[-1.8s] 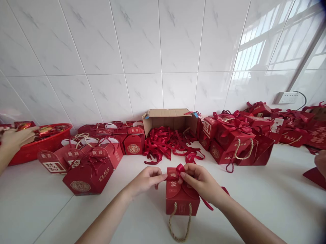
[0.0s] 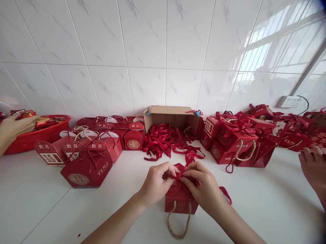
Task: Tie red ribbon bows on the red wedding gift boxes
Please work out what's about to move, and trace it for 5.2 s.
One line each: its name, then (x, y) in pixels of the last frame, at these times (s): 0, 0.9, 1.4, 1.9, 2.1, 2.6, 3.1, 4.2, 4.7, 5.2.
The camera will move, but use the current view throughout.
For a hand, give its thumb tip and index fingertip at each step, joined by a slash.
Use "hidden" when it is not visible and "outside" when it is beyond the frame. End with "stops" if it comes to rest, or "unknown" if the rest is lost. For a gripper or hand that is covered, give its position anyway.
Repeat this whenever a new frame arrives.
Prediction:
red gift box with gold rope handles: (181, 195) (174, 193) (178, 198) (180, 199) (179, 192) (179, 191) (178, 190) (178, 191) (178, 189) (180, 188)
red satin ribbon: (179, 174) (178, 171) (185, 187) (184, 185) (182, 185) (181, 187) (185, 188) (183, 184) (181, 179) (183, 176)
left hand: (175, 176)/(175, 179) (175, 172)/(178, 172) (176, 175)/(181, 177) (172, 175)/(178, 177) (169, 172)/(173, 174) (171, 176)/(170, 178) (174, 168)/(168, 172) (179, 173)/(176, 175) (182, 174)/(178, 176) (180, 169)/(178, 172)
right hand: (181, 178)/(179, 176) (184, 176)/(175, 174) (191, 191)/(184, 177) (189, 173)/(178, 177) (186, 180)/(174, 183) (185, 178)/(172, 181) (184, 184)/(173, 189) (186, 174)/(178, 182) (190, 167)/(197, 165) (189, 168)/(193, 173)

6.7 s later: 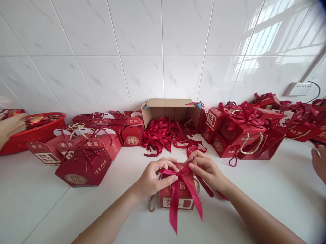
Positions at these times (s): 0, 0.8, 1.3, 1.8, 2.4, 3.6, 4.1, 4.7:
red gift box with gold rope handles: (177, 188) (249, 170) (283, 167) stops
red satin ribbon: (179, 177) (251, 154) (290, 156) stops
red gift box with red cord handles: (84, 167) (84, 167) (84, 167) (115, 179) (176, 172) (172, 168) (172, 164) (177, 165)
red satin ribbon: hidden hidden hidden hidden (195, 160) (188, 159) (181, 151) (205, 140)
left hand: (177, 177)/(170, 178) (149, 155)/(162, 157) (118, 148)/(107, 142) (110, 181)/(105, 164) (173, 176)/(175, 165) (172, 155)/(172, 156) (171, 137)/(170, 144) (168, 150)/(166, 151)
right hand: (191, 162)/(193, 171) (257, 181)/(290, 153) (255, 196)/(249, 178) (221, 185)/(211, 182) (197, 159)/(197, 161) (187, 154)/(186, 159) (175, 144)/(173, 150) (218, 113)/(215, 122)

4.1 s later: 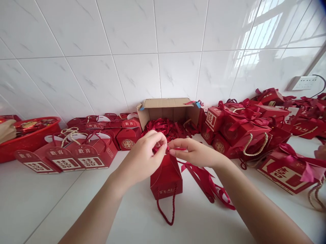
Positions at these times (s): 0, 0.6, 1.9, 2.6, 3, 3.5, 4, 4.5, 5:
red gift box with red cord handles: (166, 178) (174, 174) (178, 176) (176, 174) (176, 174) (175, 174) (174, 173) (175, 177) (175, 177)
red satin ribbon: (178, 159) (204, 150) (166, 154) (167, 157) (174, 159) (175, 163) (177, 162) (178, 158) (179, 159)
left hand: (166, 144)/(165, 151) (164, 157)/(162, 158) (134, 131)/(134, 134) (170, 150)/(158, 164) (169, 158)/(162, 160) (153, 167)/(154, 171) (149, 184)/(151, 190) (148, 154)/(149, 145) (135, 144)/(132, 147)
right hand: (171, 152)/(169, 158) (218, 118)/(215, 129) (185, 148)/(185, 150) (190, 167)/(189, 158) (193, 161)/(193, 161) (192, 168)/(200, 166) (203, 173)/(201, 177) (208, 145)/(200, 144) (213, 140)/(212, 140)

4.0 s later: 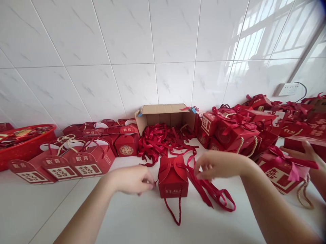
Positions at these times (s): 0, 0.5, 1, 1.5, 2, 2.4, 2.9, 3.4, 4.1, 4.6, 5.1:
red satin ribbon: (176, 167) (176, 163) (177, 163) (178, 165) (185, 155) (185, 144) (177, 123) (170, 143) (174, 156) (174, 168) (173, 170)
left hand: (148, 189)/(151, 196) (148, 159)/(148, 151) (135, 150)/(132, 153) (130, 141)/(125, 145) (149, 123)/(147, 125) (159, 117)/(159, 122) (175, 125)/(173, 129) (167, 130)/(165, 125) (139, 147)/(142, 135) (148, 164)/(148, 160) (167, 169)/(160, 171)
right hand: (200, 177)/(198, 180) (203, 149)/(197, 148) (208, 144)/(208, 145) (206, 142)/(205, 141) (201, 119)/(197, 124) (190, 116)/(185, 120) (178, 123)/(176, 126) (182, 136)/(168, 138) (209, 151)/(210, 158) (204, 158)/(203, 161) (180, 167)/(193, 173)

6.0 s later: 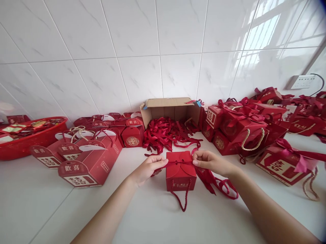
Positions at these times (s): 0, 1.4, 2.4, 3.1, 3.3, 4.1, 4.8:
red gift box with red cord handles: (181, 172) (185, 180) (182, 179) stops
red satin ribbon: (179, 163) (190, 150) (181, 158) (178, 165) (188, 161) (180, 155) (178, 158)
left hand: (169, 160)/(161, 167) (189, 157)/(184, 149) (172, 158)/(166, 154) (187, 152)/(186, 164) (189, 140)/(195, 141) (178, 157)/(177, 160) (166, 154)/(171, 148)
right hand: (193, 161)/(199, 165) (200, 150)/(195, 150) (185, 159)/(183, 163) (179, 165)/(179, 168) (180, 159)/(181, 168) (182, 157)/(183, 158) (183, 158)/(185, 160)

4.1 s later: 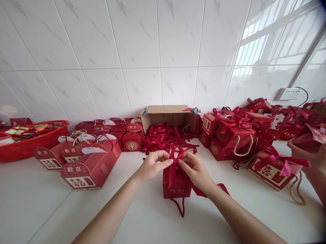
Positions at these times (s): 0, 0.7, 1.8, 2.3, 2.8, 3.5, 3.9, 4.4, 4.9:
red gift box with red cord handles: (177, 181) (177, 181) (177, 181) (177, 181) (178, 181) (174, 183) (175, 187) stops
red satin ribbon: (176, 158) (175, 161) (175, 159) (175, 160) (176, 162) (177, 166) (176, 170) (177, 169) (175, 171)
left hand: (174, 159)/(173, 163) (164, 157)/(169, 151) (174, 161)/(174, 162) (176, 164)/(175, 163) (175, 165)/(175, 163) (175, 167)/(176, 165) (172, 167)/(174, 168) stops
right hand: (179, 159)/(180, 161) (179, 161)/(181, 163) (178, 164)/(180, 163) (179, 164)/(177, 162) (180, 165)/(177, 167) (177, 163)/(174, 171) (185, 167)/(178, 161) (183, 171)/(178, 157) (184, 167)/(170, 171)

